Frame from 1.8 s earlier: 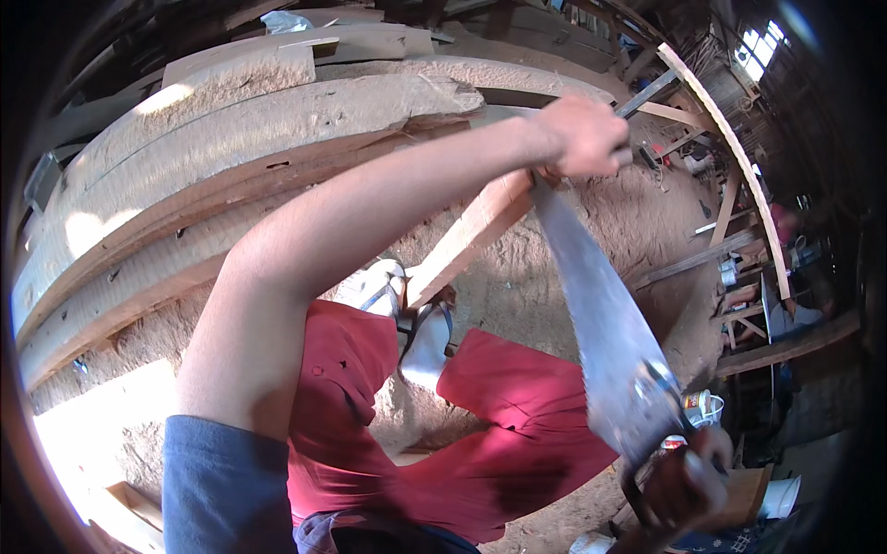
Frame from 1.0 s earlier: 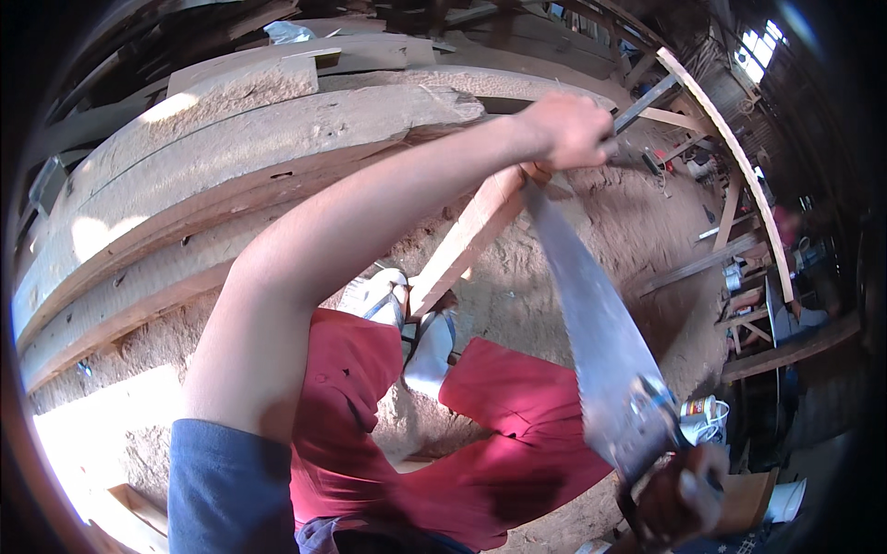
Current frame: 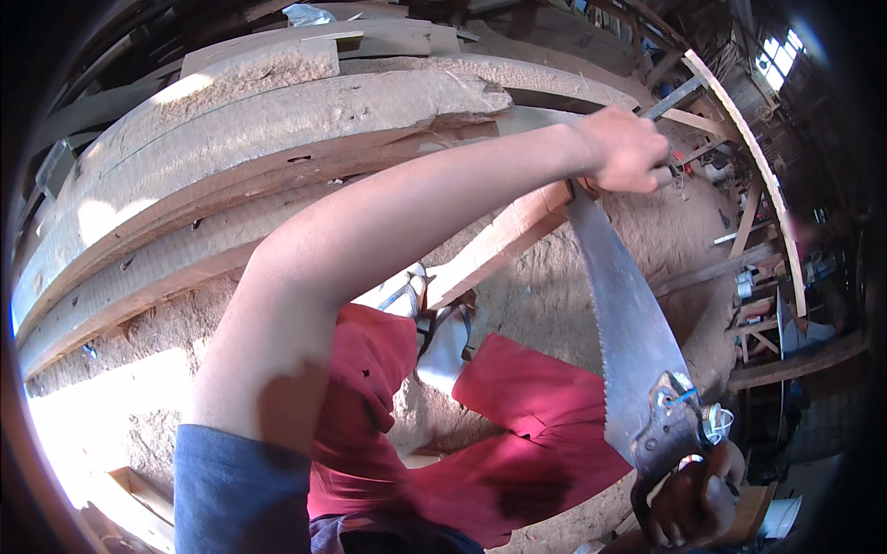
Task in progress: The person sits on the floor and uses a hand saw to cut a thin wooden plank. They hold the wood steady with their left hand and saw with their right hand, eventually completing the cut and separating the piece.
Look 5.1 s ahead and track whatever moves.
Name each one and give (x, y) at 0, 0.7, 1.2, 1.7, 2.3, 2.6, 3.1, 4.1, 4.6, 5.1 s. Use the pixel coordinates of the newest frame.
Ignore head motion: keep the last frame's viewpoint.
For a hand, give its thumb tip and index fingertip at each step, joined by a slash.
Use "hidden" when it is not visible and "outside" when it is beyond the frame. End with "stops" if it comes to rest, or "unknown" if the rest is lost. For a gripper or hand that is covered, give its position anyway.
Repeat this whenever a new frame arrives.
hand saw: (638, 353) (630, 351) (634, 359) (634, 354) (632, 359) (626, 330) (614, 350) (629, 362) (621, 372) (633, 384)
narrow wooden plank: (516, 233) (508, 233) (504, 225) (508, 215) (500, 217) (511, 232) (513, 230) (528, 231) (521, 233) (513, 221)
left hand: (662, 170)/(636, 160) (659, 163)/(632, 156) (652, 153)/(622, 145) (647, 138)/(622, 137) (643, 144)/(617, 137) (665, 174)/(629, 163) (658, 169)/(615, 161) (616, 173)/(592, 152) (614, 172)/(593, 156) (605, 152)/(584, 137)
right hand: (734, 485)/(712, 480) (710, 469)/(715, 473) (717, 483)/(721, 486) (695, 489)/(705, 488) (704, 503)/(700, 500) (707, 438)/(711, 447) (662, 491)/(673, 497) (643, 487)/(662, 510) (636, 505)/(654, 525) (678, 534)/(686, 543)

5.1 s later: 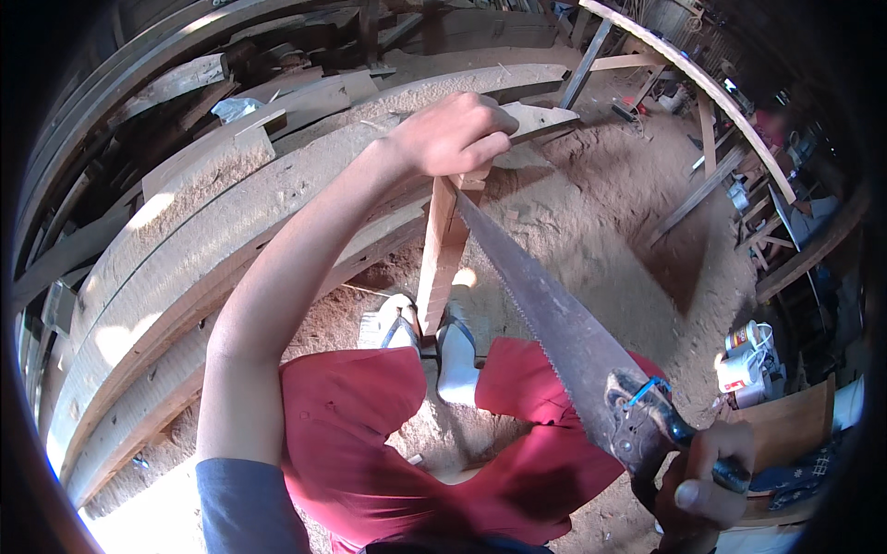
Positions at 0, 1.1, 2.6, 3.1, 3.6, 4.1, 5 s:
hand saw: (582, 346) (567, 324) (551, 348) (569, 348) (575, 345) (570, 327) (611, 376)
narrow wooden plank: (445, 238) (443, 247) (436, 242) (444, 252) (454, 257) (456, 238) (460, 247)
left hand: (498, 143)/(481, 138) (522, 157)/(500, 159) (482, 144)/(462, 141) (488, 146)/(465, 143) (495, 144)/(475, 145) (509, 139)/(492, 133) (510, 147)/(490, 144)
right hand: (680, 485)/(703, 490) (660, 417)/(674, 424) (612, 466)/(647, 481) (620, 467)/(655, 484) (608, 434)/(640, 455) (629, 436)/(657, 458) (696, 503)/(703, 508)

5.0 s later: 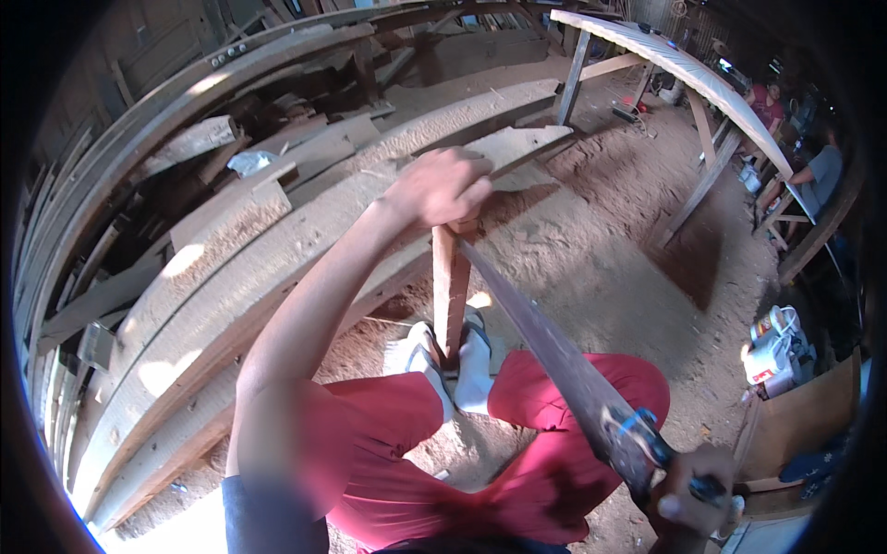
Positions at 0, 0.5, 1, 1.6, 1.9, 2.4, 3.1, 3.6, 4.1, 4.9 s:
hand saw: (575, 381) (590, 384) (590, 343) (596, 382) (548, 366) (540, 384) (551, 365) (544, 357) (521, 383) (546, 387)
narrow wooden plank: (449, 277) (471, 269) (503, 272) (474, 265) (489, 279) (428, 272) (416, 276) (428, 282) (422, 276) (451, 260)
left hand: (481, 183)/(465, 182) (469, 184)/(460, 180) (517, 202)/(510, 196) (471, 193)/(457, 190) (491, 209)/(477, 202) (464, 198)/(448, 193) (462, 186)/(453, 183) (473, 189)/(461, 186) (453, 187)/(442, 185) (441, 185)/(431, 182)
right hand: (665, 501)/(680, 507) (640, 497)/(660, 491) (608, 453)/(630, 442) (618, 474)/(645, 474) (569, 470)/(603, 473) (605, 500)/(630, 497) (602, 467)/(608, 455) (613, 483)/(619, 483) (579, 523)/(612, 529) (547, 511)/(581, 517)

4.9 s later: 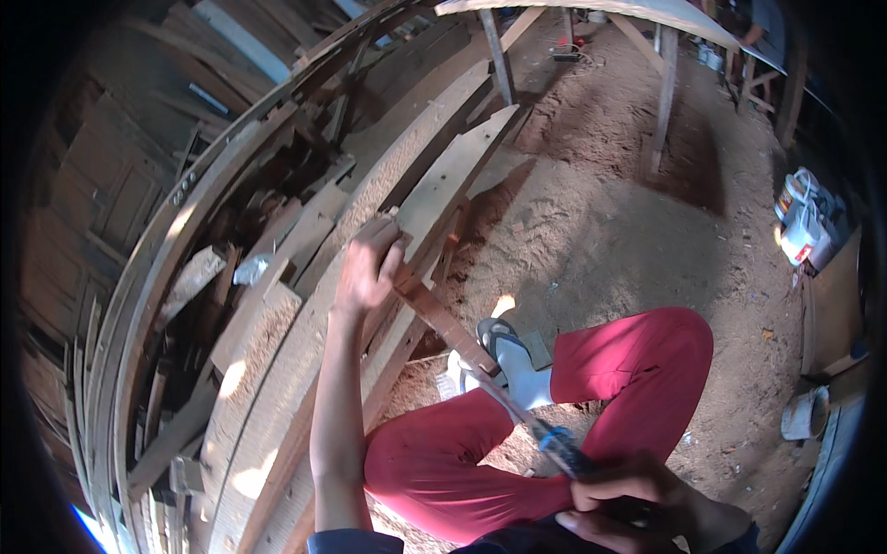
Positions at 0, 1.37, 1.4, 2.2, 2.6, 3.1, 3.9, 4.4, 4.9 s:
hand saw: (524, 415) (499, 407) (497, 407) (501, 404) (490, 399) (498, 390) (542, 391) (546, 364) (520, 353)
narrow wooden plank: (432, 312) (431, 332) (427, 334) (412, 333) (415, 329) (434, 320) (441, 318) (431, 328) (442, 321)
left hand: (394, 253)/(386, 253) (402, 263)/(395, 256) (400, 263)/(392, 256) (401, 243)/(395, 245) (409, 238)/(401, 238) (418, 245)/(407, 241) (439, 225)/(426, 227) (435, 225)/(426, 224) (453, 222)/(441, 225)
right hand: (551, 519)/(583, 519) (543, 488)/(587, 490) (547, 495)/(591, 494) (560, 494)/(600, 496) (551, 489)/(595, 495) (533, 487)/(574, 488) (609, 467)/(636, 464) (627, 448)/(644, 446) (618, 424)/(623, 429)

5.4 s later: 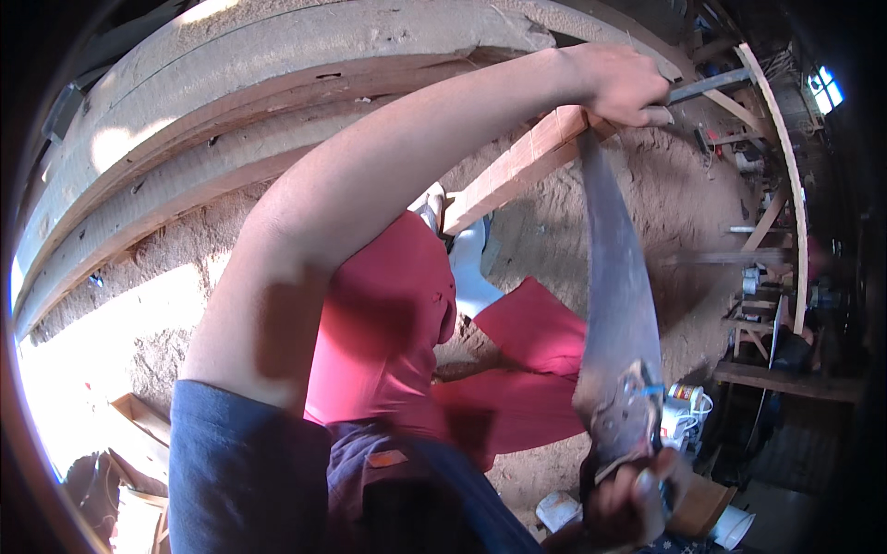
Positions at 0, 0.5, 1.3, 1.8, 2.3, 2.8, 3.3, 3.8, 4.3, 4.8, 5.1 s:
hand saw: (621, 325) (613, 301) (608, 315) (624, 336) (632, 325) (637, 338) (639, 298) (636, 299) (612, 295) (603, 347) (605, 330)
narrow wooden plank: (527, 159) (533, 172) (536, 173) (545, 173) (548, 184) (531, 171) (531, 178) (529, 184) (524, 172) (518, 161) (522, 168)
left hand: (665, 131)/(637, 113) (670, 153)/(644, 133) (659, 135)/(639, 117) (646, 122)/(625, 111) (647, 131)/(626, 111) (664, 143)/(646, 124) (673, 162)/(643, 138) (673, 161)/(645, 137) (660, 138)/(637, 118) (655, 112)/(630, 96) (657, 127)/(643, 113)
right hand: (649, 483)/(647, 485) (630, 457)/(630, 453) (613, 450)/(622, 457) (599, 458)/(613, 485) (609, 435)/(624, 462) (665, 487)/(665, 495) (689, 430)/(685, 422) (697, 459)/(682, 459) (654, 461)/(636, 458) (649, 495)/(620, 494) (619, 492)/(618, 490)

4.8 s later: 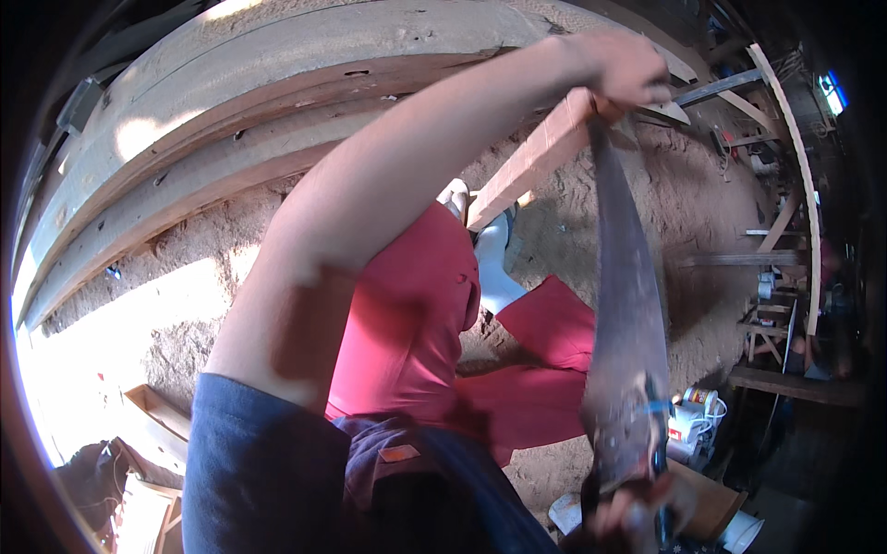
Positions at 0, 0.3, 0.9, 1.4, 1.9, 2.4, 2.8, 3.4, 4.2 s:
hand saw: (626, 332) (629, 316) (617, 303) (616, 344) (631, 321) (611, 327) (610, 339) (628, 326) (636, 348)
narrow wooden plank: (541, 152) (544, 160) (543, 169) (551, 162) (552, 171) (544, 162) (555, 155) (583, 177) (582, 158)
left hand: (671, 104)/(646, 90) (674, 119)/(659, 105) (673, 127)/(650, 105) (666, 106)/(645, 92) (673, 118)/(652, 103) (666, 103)/(643, 91) (663, 103)/(639, 89) (652, 114)/(636, 101) (644, 102)/(630, 89)
right hand: (671, 481)/(642, 481) (641, 478)/(640, 477) (606, 441)/(612, 461) (606, 476)/(625, 478) (641, 457)/(646, 473) (585, 462)/(605, 480) (579, 468)/(596, 498) (571, 459)/(590, 488) (573, 484)/(597, 501)

